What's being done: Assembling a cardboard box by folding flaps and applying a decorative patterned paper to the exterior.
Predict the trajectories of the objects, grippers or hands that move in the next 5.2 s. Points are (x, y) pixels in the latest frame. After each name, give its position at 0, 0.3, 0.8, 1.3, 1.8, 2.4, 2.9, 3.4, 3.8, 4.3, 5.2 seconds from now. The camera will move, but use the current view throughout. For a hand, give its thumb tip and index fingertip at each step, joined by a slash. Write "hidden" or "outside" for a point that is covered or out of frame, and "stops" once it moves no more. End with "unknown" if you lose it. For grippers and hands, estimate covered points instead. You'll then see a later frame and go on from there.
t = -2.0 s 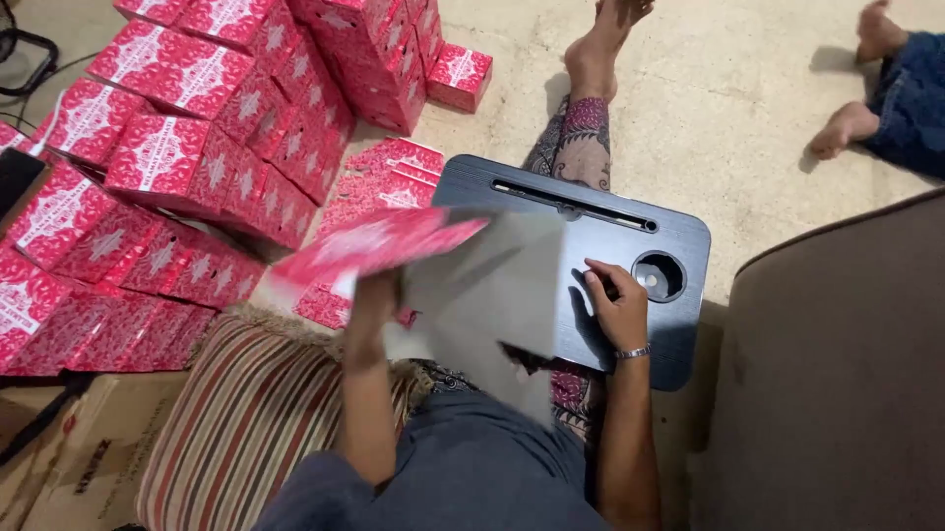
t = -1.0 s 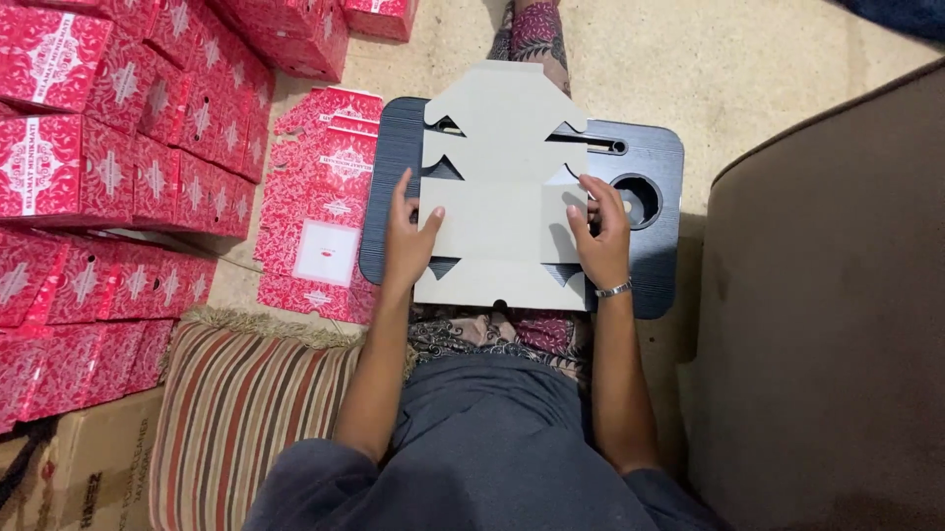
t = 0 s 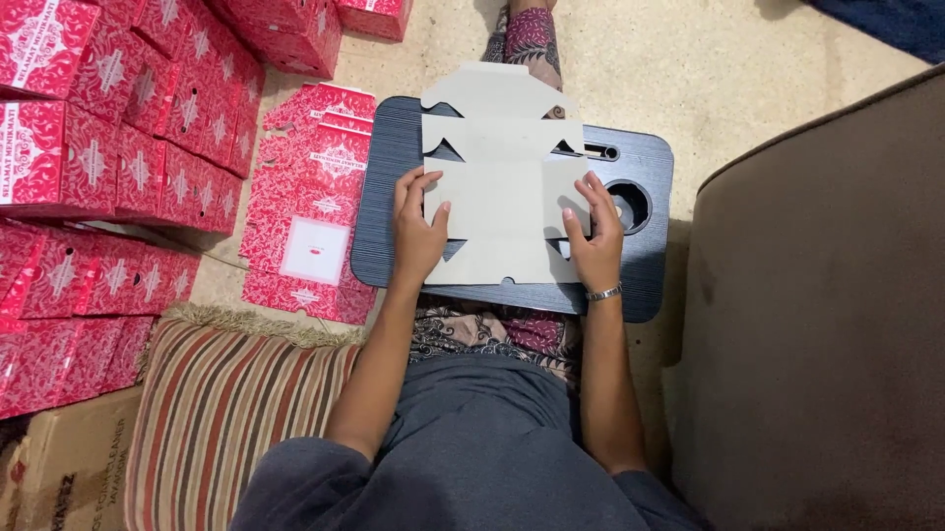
pink patterned cardboard box blank with grey inside: (502, 178) (503, 177) (506, 179) (500, 196) (510, 215) (514, 214) (512, 216) (511, 225) (510, 220) (514, 212) (528, 225)
left hand: (445, 204)/(440, 175) (451, 208)/(445, 178) (448, 209)/(445, 176) (444, 235)/(444, 165) (455, 235)/(459, 182) (442, 212)/(425, 168) (439, 204)/(448, 209) (442, 231)/(437, 239) (462, 192)/(450, 165) (510, 76)/(511, 65) (481, 189)/(515, 189)
right hand: (566, 211)/(576, 182) (565, 210)/(573, 183) (570, 210)/(576, 187) (590, 209)/(597, 190) (580, 212)/(587, 191) (583, 212)/(588, 193) (577, 211)/(576, 198) (567, 216)/(564, 205) (529, 251)/(531, 235) (438, 296)/(442, 251) (448, 280)/(452, 248)

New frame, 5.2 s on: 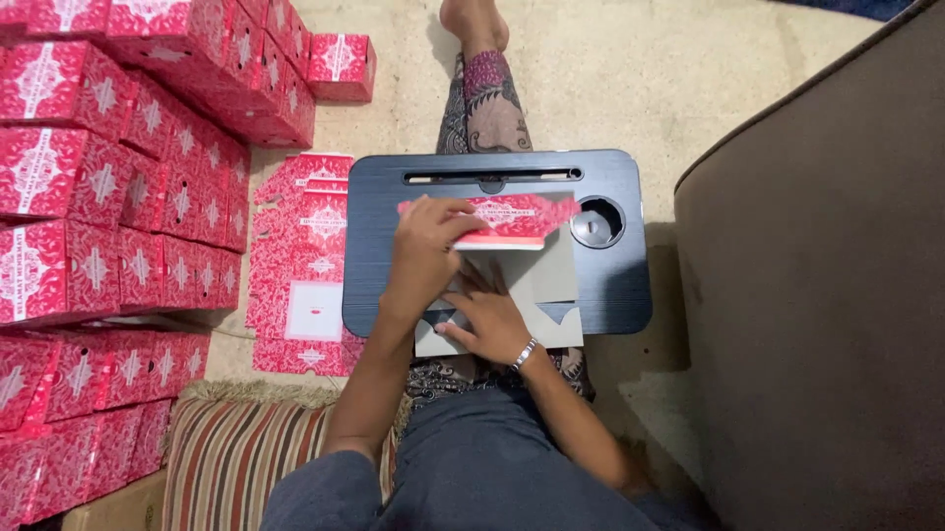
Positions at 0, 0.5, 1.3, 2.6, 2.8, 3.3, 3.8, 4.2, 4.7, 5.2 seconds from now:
pink patterned cardboard box blank with grey inside: (499, 261) (496, 269) (500, 287) stops
left hand: (448, 235)/(479, 230) (486, 256)/(479, 218) (475, 264)/(472, 216) (481, 249)/(461, 213) (478, 251)/(458, 216) stops
right hand: (432, 327)/(433, 294) (433, 337)/(437, 300) (435, 252)/(448, 217) (517, 229)/(517, 207) (518, 227)/(521, 204) (466, 237)/(472, 206) (475, 231)/(474, 205) (514, 226)/(509, 204) (522, 230)/(532, 198) (474, 238)/(472, 209)

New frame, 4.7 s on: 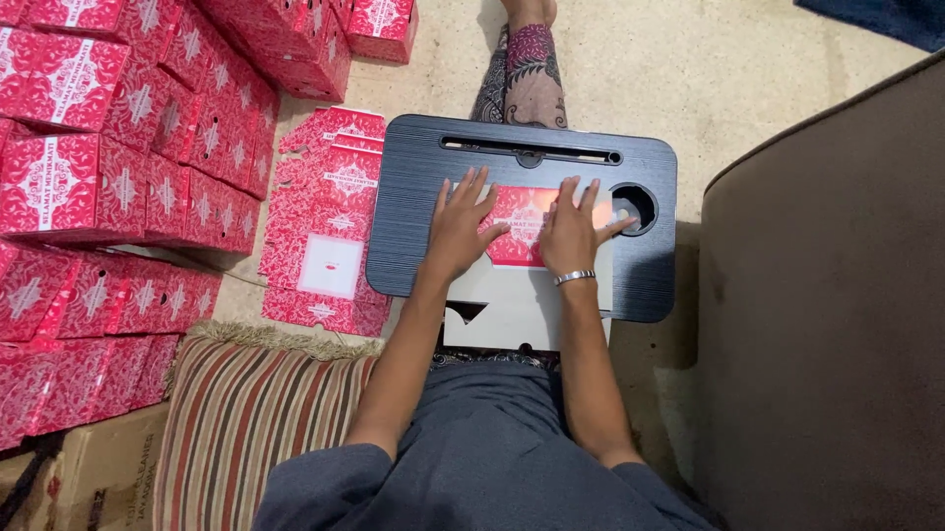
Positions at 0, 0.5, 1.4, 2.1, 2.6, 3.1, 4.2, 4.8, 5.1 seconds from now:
right hand: (556, 206)/(570, 176) (507, 209)/(509, 180) (580, 207)/(581, 184) (514, 212)/(521, 182) (567, 212)/(574, 184) (562, 213)/(579, 182) (585, 214)/(593, 189) (511, 229)/(518, 180) (512, 221)/(515, 177)

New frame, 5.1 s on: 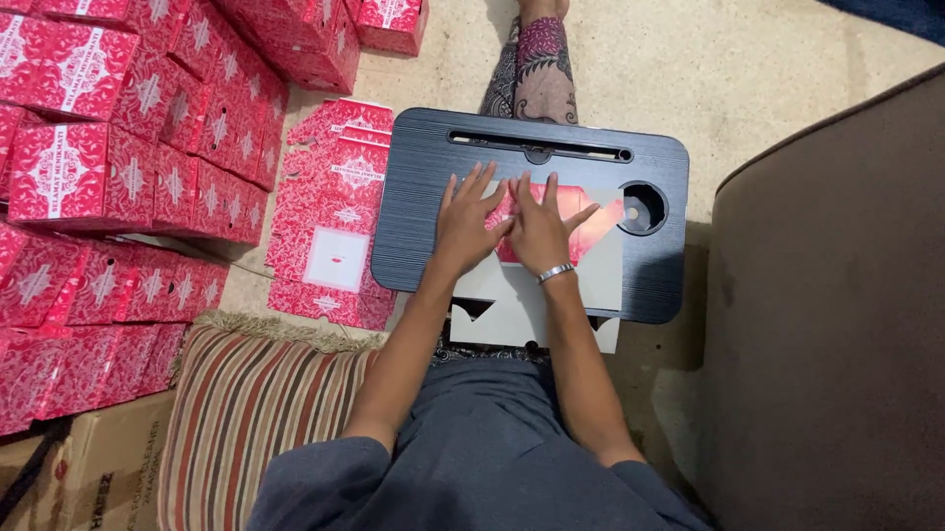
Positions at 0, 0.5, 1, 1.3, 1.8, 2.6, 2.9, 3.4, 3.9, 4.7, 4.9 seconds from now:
pink patterned cardboard box blank with grey inside: (536, 263) (535, 263) (533, 250) (538, 256) (534, 233) (534, 242) stops
left hand: (512, 219)/(509, 184) (520, 221)/(509, 184) (515, 219)/(513, 187) (539, 277)/(543, 207) (526, 221)/(531, 203) (523, 281)/(528, 264) (523, 294)/(525, 277) (523, 290)/(520, 279) (501, 217)/(505, 186) stops
right hand: (520, 219)/(524, 173) (587, 218)/(598, 186) (519, 291)/(523, 253) (515, 322)/(517, 282) (505, 319)/(503, 262) (499, 311)/(514, 272) (510, 332)/(506, 301) (493, 237)/(510, 193) (500, 232)/(510, 189) (525, 212)/(541, 176) (545, 211)/(565, 177)

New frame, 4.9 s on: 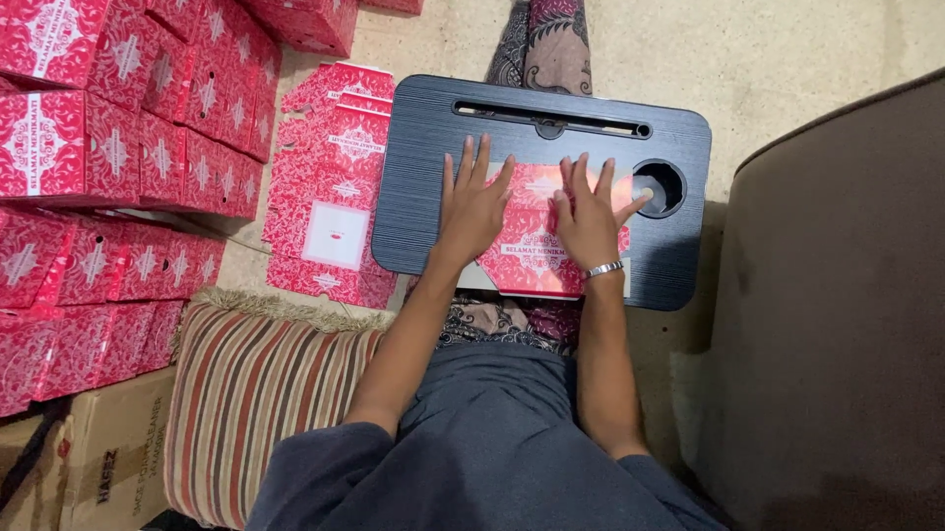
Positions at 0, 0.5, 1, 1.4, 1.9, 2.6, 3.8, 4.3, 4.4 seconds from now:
pink patterned cardboard box blank with grey inside: (542, 232) (544, 229) (544, 228) (545, 230) (544, 231) (540, 232) (530, 202) stops
left hand: (509, 190)/(513, 160) (509, 189)/(514, 161) (509, 190)/(515, 159) (508, 189)/(514, 160) (509, 190)/(513, 161) (504, 193)/(509, 163) (486, 122)/(476, 137) (477, 115)/(479, 125) (477, 110)/(477, 125)
right hand: (555, 191)/(578, 154) (558, 189)/(591, 152) (512, 193)/(526, 148) (542, 192)/(556, 148) (554, 193)/(573, 149) (582, 197)/(598, 156) (623, 207)/(626, 179) (542, 268)/(558, 213) (518, 314)/(534, 231)

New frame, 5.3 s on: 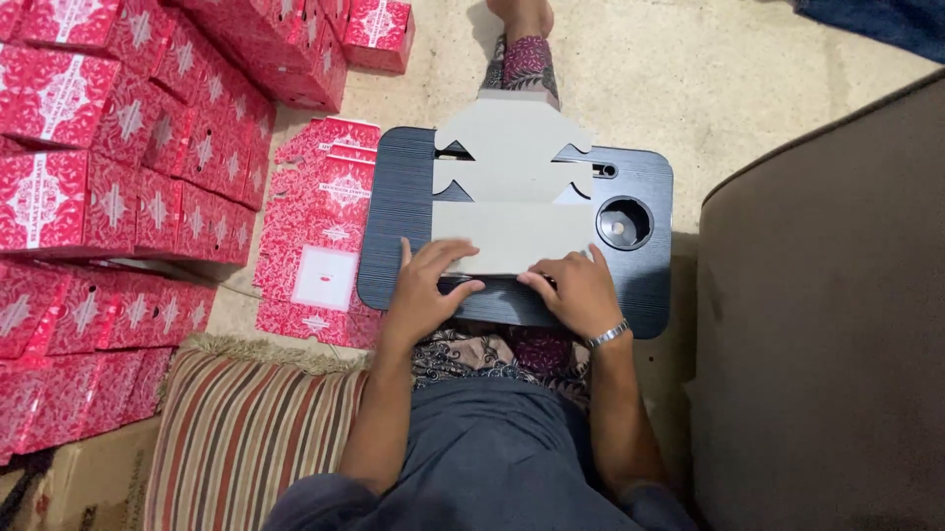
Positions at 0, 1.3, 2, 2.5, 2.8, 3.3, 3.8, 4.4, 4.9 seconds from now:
pink patterned cardboard box blank with grey inside: (512, 199) (522, 193) (518, 193) (513, 200) (514, 199) (515, 202) (515, 198) (504, 181) (493, 181)
left hand: (484, 282)/(481, 252) (489, 255)/(500, 225) (466, 256)/(488, 226) (467, 252)/(471, 221) (468, 255)/(472, 224) (468, 254)/(473, 223) (471, 253)/(474, 225) (489, 258)/(466, 218) (477, 260)/(475, 263)
right hand: (523, 275)/(530, 276) (504, 264)/(501, 228) (552, 275)/(555, 235) (520, 295)/(513, 279) (512, 292)/(497, 271) (490, 290)/(470, 263) (544, 295)/(535, 276) (513, 296)/(534, 259) (527, 292)/(544, 269)

